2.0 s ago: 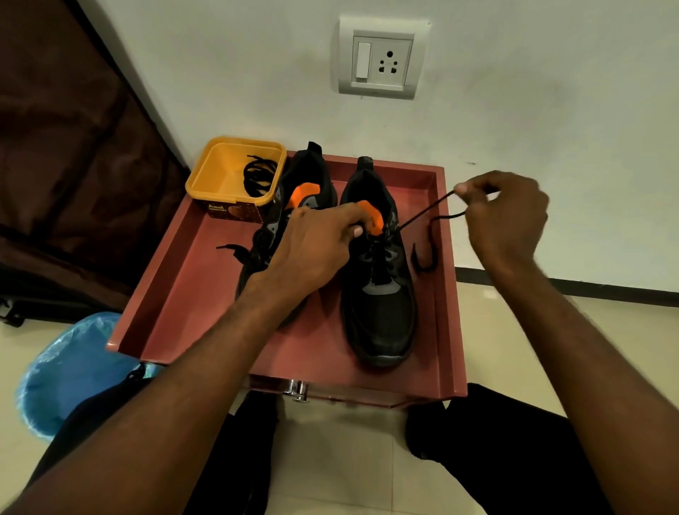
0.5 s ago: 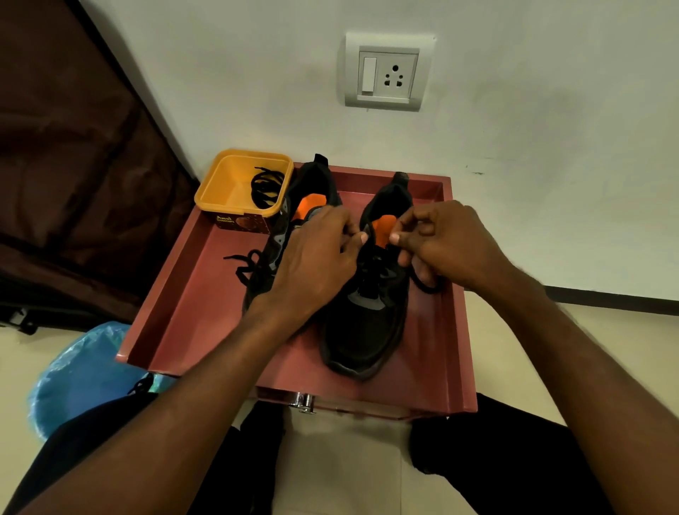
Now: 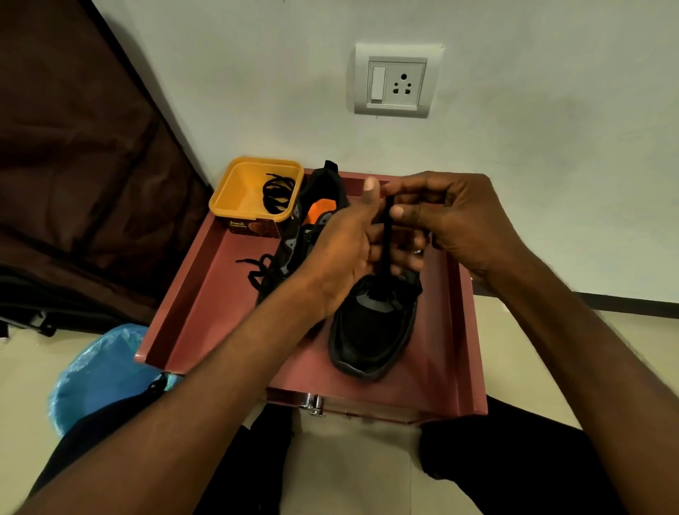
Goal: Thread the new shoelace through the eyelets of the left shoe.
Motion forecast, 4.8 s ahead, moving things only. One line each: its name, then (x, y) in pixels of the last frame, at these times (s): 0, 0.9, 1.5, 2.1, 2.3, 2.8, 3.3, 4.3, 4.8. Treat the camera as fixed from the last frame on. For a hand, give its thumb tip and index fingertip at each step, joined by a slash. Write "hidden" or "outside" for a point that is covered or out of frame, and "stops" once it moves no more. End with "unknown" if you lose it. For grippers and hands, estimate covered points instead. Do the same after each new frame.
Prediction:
black shoelace: (386, 239) (389, 239) (393, 249) (389, 253) (388, 253) (382, 254) (387, 254) (373, 254) (371, 244)
left hand: (374, 184)/(413, 220) (377, 212)/(378, 218) (364, 244)/(386, 224) (357, 243)/(376, 227) (361, 244)/(375, 226) (374, 248)/(367, 236) (377, 242)/(373, 241) (366, 247)/(361, 244) (370, 238)/(361, 231)
right hand: (398, 207)/(389, 189) (396, 231)/(393, 213) (403, 224)/(393, 225) (394, 236)/(381, 225) (393, 234)/(381, 231) (384, 238)/(375, 236) (396, 237)/(387, 216) (369, 268)/(374, 234) (368, 268)/(378, 231)

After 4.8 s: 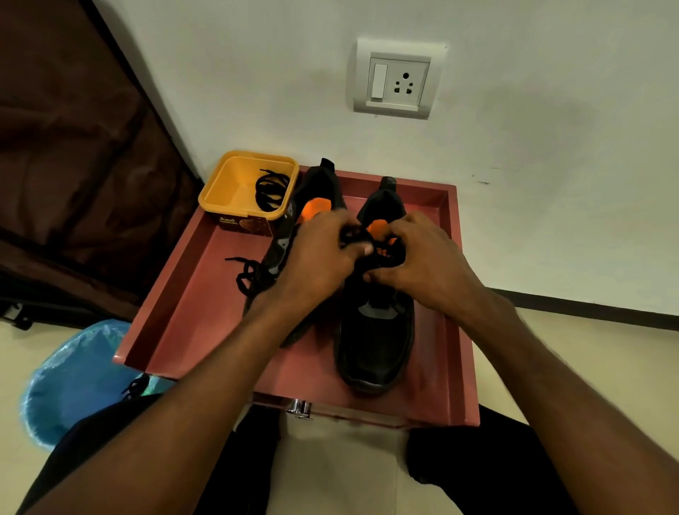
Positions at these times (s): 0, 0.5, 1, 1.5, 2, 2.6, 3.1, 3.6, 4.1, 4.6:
black shoelace: (367, 246) (360, 251) (344, 227) (351, 230) (341, 234) (360, 246) (344, 248) (396, 230) (403, 222) (388, 241)
left hand: (366, 240)/(358, 234) (364, 233)/(354, 233) (313, 193)/(320, 188) (343, 207)/(348, 214) (332, 194)/(337, 201) (346, 225)/(341, 235) (297, 221)/(312, 211) (352, 195)/(363, 186) (324, 248)/(317, 257) (369, 225)/(370, 221)
right hand: (363, 271)/(375, 234) (362, 273)/(379, 233) (362, 275)/(381, 238) (364, 275)/(382, 243) (365, 275)/(385, 242) (365, 276)/(385, 242) (351, 264)/(374, 277) (463, 195)/(461, 183) (461, 195)/(456, 184) (419, 206)/(405, 204)

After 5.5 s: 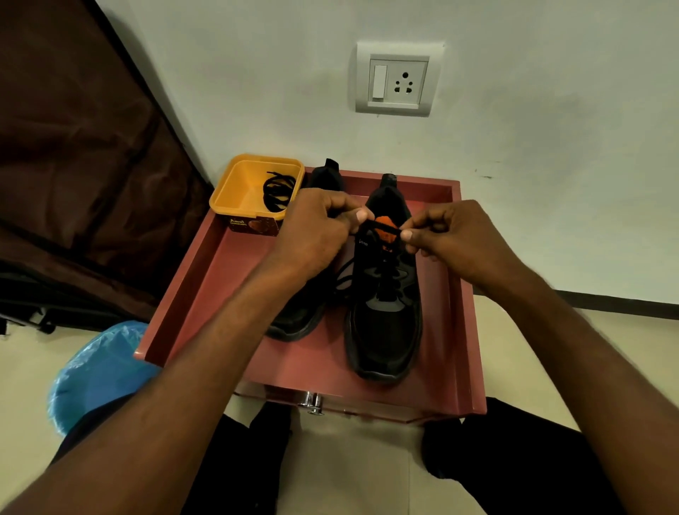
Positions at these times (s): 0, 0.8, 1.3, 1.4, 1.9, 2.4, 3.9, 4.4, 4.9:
black shoelace: (384, 231) (386, 236) (393, 250) (394, 252) (395, 254) (396, 251) (391, 259) stops
left hand: (361, 210)/(368, 214) (376, 220)/(379, 228) (388, 232)/(389, 236) (387, 230)/(386, 235) (391, 233)/(396, 240) (384, 236)/(388, 242) (367, 227)/(378, 229) (360, 231)/(375, 230) (360, 231)/(375, 228)
right hand: (406, 233)/(400, 229) (423, 240)/(393, 219) (411, 249)/(400, 232) (411, 249)/(401, 234) (409, 251)/(398, 234) (405, 254)/(394, 236) (403, 243)/(405, 241) (403, 245)/(404, 250) (399, 247)/(404, 243)

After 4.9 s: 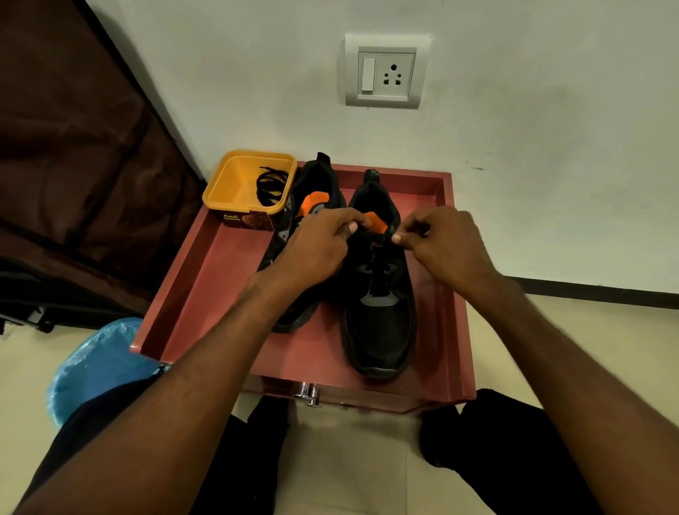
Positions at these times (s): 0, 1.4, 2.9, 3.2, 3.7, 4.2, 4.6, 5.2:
black sneaker with orange insole: (378, 279) (378, 277) (377, 279) (377, 279) (377, 279) (377, 279) (381, 279) (410, 227)
black shoelace: (384, 253) (389, 246) (370, 256) (371, 260) (370, 239) (358, 248) (367, 273) (367, 252)
left hand: (350, 222)/(366, 220) (351, 234)/(359, 210) (372, 227)/(363, 254) (382, 240)/(380, 262) (340, 203)/(336, 226) (313, 231)/(328, 206) (356, 253)/(381, 228) (392, 220)/(380, 196)
right hand: (390, 238)/(394, 234) (414, 236)/(395, 226) (371, 240)/(374, 255) (366, 236)/(361, 256) (392, 199)/(394, 214) (365, 281)/(357, 300) (399, 297)/(370, 305) (463, 181)/(465, 179)

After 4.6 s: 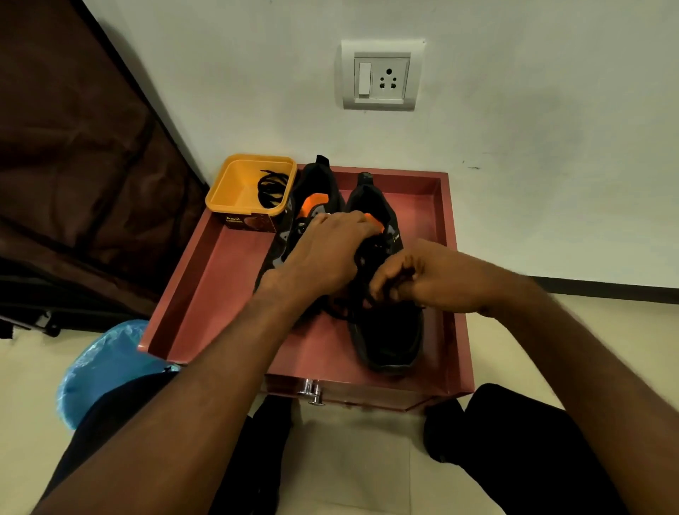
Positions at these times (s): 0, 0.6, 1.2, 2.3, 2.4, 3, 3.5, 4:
black sneaker with orange insole: (380, 276) (406, 224) (365, 180) (392, 265) (391, 265) (373, 267) stops
black shoelace: (366, 271) (365, 250) (358, 255) (397, 253) (392, 252) (385, 249) stops
left hand: (355, 251)/(379, 227) (389, 218)/(377, 195) (349, 179)/(327, 189) (383, 240)/(390, 238) (371, 242)/(381, 242) (361, 241)/(359, 244) (346, 242)/(346, 253) (358, 231)/(371, 224)
right hand: (398, 293)/(369, 301) (457, 179)/(459, 177) (422, 208)/(399, 212) (386, 237)/(399, 231) (385, 240)/(405, 230) (399, 243)/(396, 244) (410, 243)/(404, 251) (390, 237)/(384, 233)

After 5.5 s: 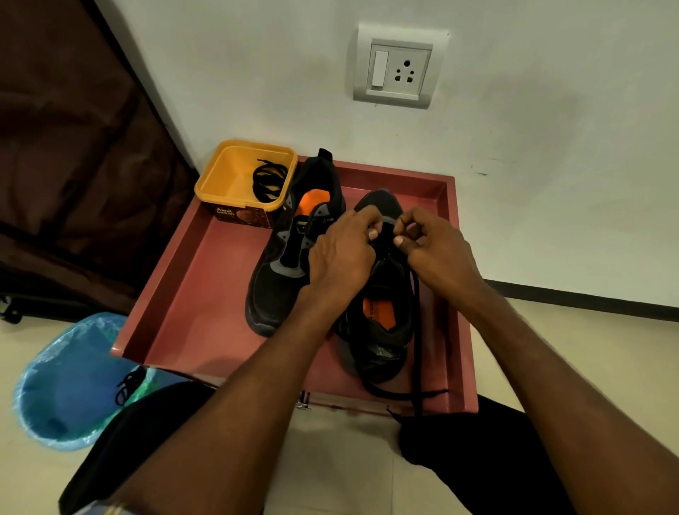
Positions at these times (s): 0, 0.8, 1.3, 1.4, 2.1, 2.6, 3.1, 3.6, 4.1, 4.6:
black sneaker with orange insole: (378, 285) (378, 286) (380, 287) (380, 287) (380, 287) (380, 287) (393, 288) stops
left hand: (364, 232)/(377, 231) (362, 243)/(375, 242) (350, 241)/(362, 235) (356, 242)/(365, 239) (374, 250)/(381, 241) (370, 244)/(375, 236) (378, 247)/(382, 240) (379, 260)/(384, 247) (384, 257)/(388, 253) (390, 275)/(380, 271)
right hand: (398, 238)/(394, 233) (394, 240)/(388, 234) (399, 255)/(396, 244) (399, 250)/(393, 243) (401, 255)/(393, 246) (394, 250)/(389, 245) (400, 251)/(389, 239) (404, 257)/(394, 248) (402, 260)/(395, 256) (404, 262)/(400, 254)

